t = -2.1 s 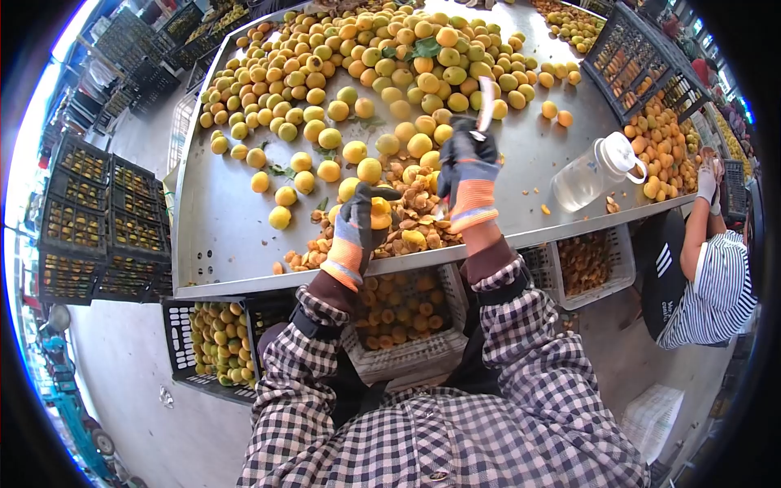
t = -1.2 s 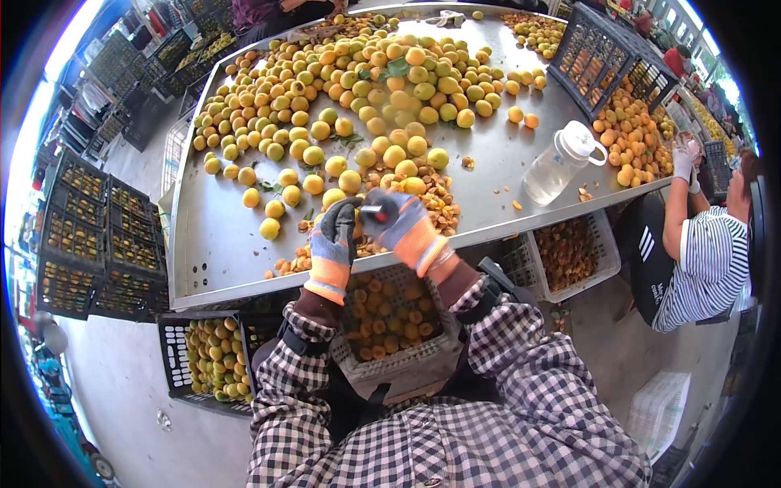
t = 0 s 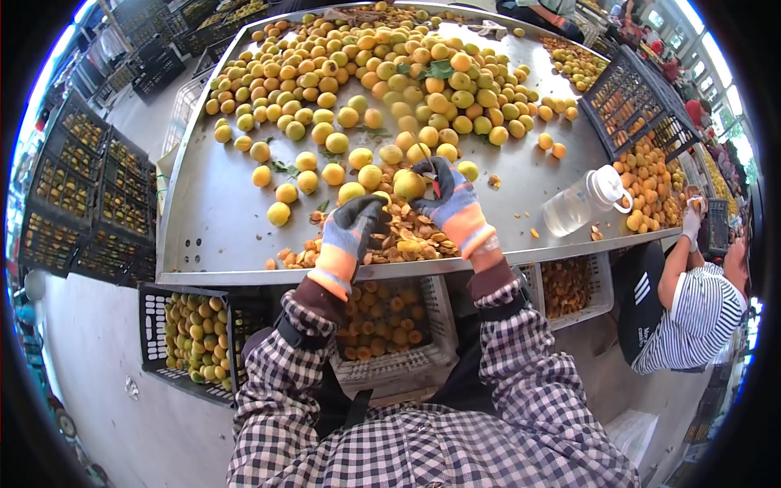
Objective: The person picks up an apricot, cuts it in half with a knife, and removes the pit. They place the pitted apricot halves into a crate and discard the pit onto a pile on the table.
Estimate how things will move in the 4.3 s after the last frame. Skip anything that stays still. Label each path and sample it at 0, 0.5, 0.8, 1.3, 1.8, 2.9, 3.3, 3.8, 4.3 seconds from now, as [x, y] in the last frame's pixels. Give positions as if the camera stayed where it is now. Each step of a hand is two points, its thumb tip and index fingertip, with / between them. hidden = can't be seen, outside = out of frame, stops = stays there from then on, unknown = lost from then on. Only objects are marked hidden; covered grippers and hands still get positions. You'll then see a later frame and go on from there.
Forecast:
small curved knife: [428, 168] [419, 190] [405, 214] [393, 217] [392, 228] [393, 222] [389, 219] [377, 220] [390, 222]
yellow-green apricot: [409, 185] [389, 210] [372, 207] [363, 215] [359, 223] [380, 219] [379, 215] [371, 213] [386, 219]
left hand: [377, 208]/[384, 200] [394, 228]/[388, 190] [375, 225]/[373, 181] [371, 237]/[371, 190] [375, 248]/[367, 199] [393, 238]/[391, 196] [386, 223]/[396, 207] [349, 199]/[393, 212] [399, 225]/[393, 205]
right hand: [412, 202]/[419, 170] [411, 209]/[414, 190] [422, 233]/[420, 212] [416, 238]/[412, 222] [402, 253]/[396, 225] [398, 256]/[394, 233] [393, 252]/[392, 234] [381, 256]/[383, 241] [388, 247]/[386, 209]

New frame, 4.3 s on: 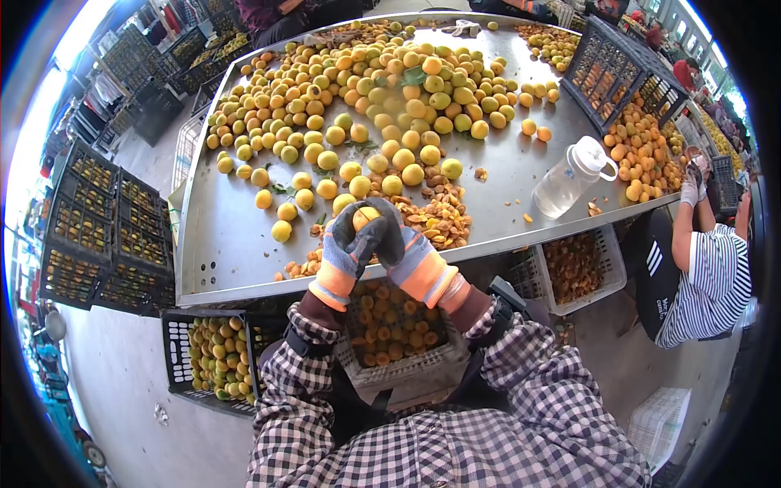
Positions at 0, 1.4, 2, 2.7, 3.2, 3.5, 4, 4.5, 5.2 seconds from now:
small curved knife: [373, 223] [476, 159] [453, 140] [452, 160] [450, 143] [445, 165] [461, 133] [446, 147] [429, 162]
yellow-green apricot: [366, 220] [393, 238] [390, 228] [390, 223] [388, 226] [391, 223] [385, 229] [375, 214] hidden
left hand: [379, 224]/[374, 207] [406, 244]/[406, 228] [406, 232]/[400, 215] [406, 229]/[404, 210] [404, 230]/[400, 214] [411, 232]/[401, 210] [383, 211]/[392, 221] [366, 211]/[369, 206] [391, 276]/[398, 269]
right hand: [376, 247]/[367, 212] [437, 171]/[427, 155] [422, 153]/[421, 143] [437, 154]/[434, 163] [431, 149]/[424, 147] [431, 161]/[428, 166] [447, 139]/[443, 142] [377, 216]/[374, 197] [424, 183]/[430, 170]

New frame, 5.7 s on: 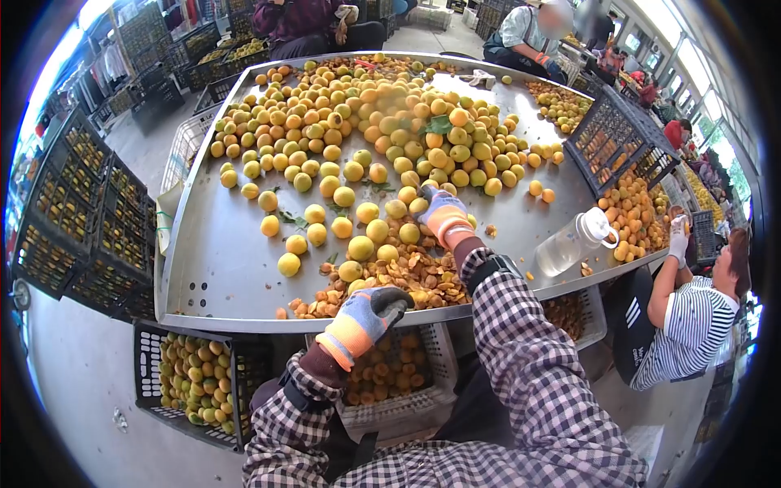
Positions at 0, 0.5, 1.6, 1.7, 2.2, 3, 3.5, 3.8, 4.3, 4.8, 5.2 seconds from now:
small curved knife: [439, 238] [415, 267] [395, 279] [393, 277] [395, 276] [401, 272] [405, 270] [391, 274] [392, 270] hidden hidden
yellow apricot: [427, 190] [387, 269] [381, 270] [383, 270] [380, 269] [390, 266] [385, 263] [381, 264] [384, 264] [391, 263] [394, 270]
left hand: [403, 308]/[407, 301] [392, 276]/[393, 257] [403, 290]/[400, 253] [405, 287]/[401, 254] [391, 279]/[389, 249] [399, 279]/[390, 249] [398, 281]/[390, 249] [375, 268]/[406, 264] [381, 260]/[404, 261] [397, 270]/[389, 256] [408, 280]/[400, 258]
right hand: [420, 211]/[426, 191] [392, 292]/[390, 252] [397, 315]/[396, 291] [395, 313]/[393, 294] [396, 309]/[398, 290] [406, 306]/[408, 292] [398, 305]/[397, 290] [389, 304]/[389, 291] [391, 298]/[399, 277] [406, 291]/[415, 248] [396, 298]/[400, 261]

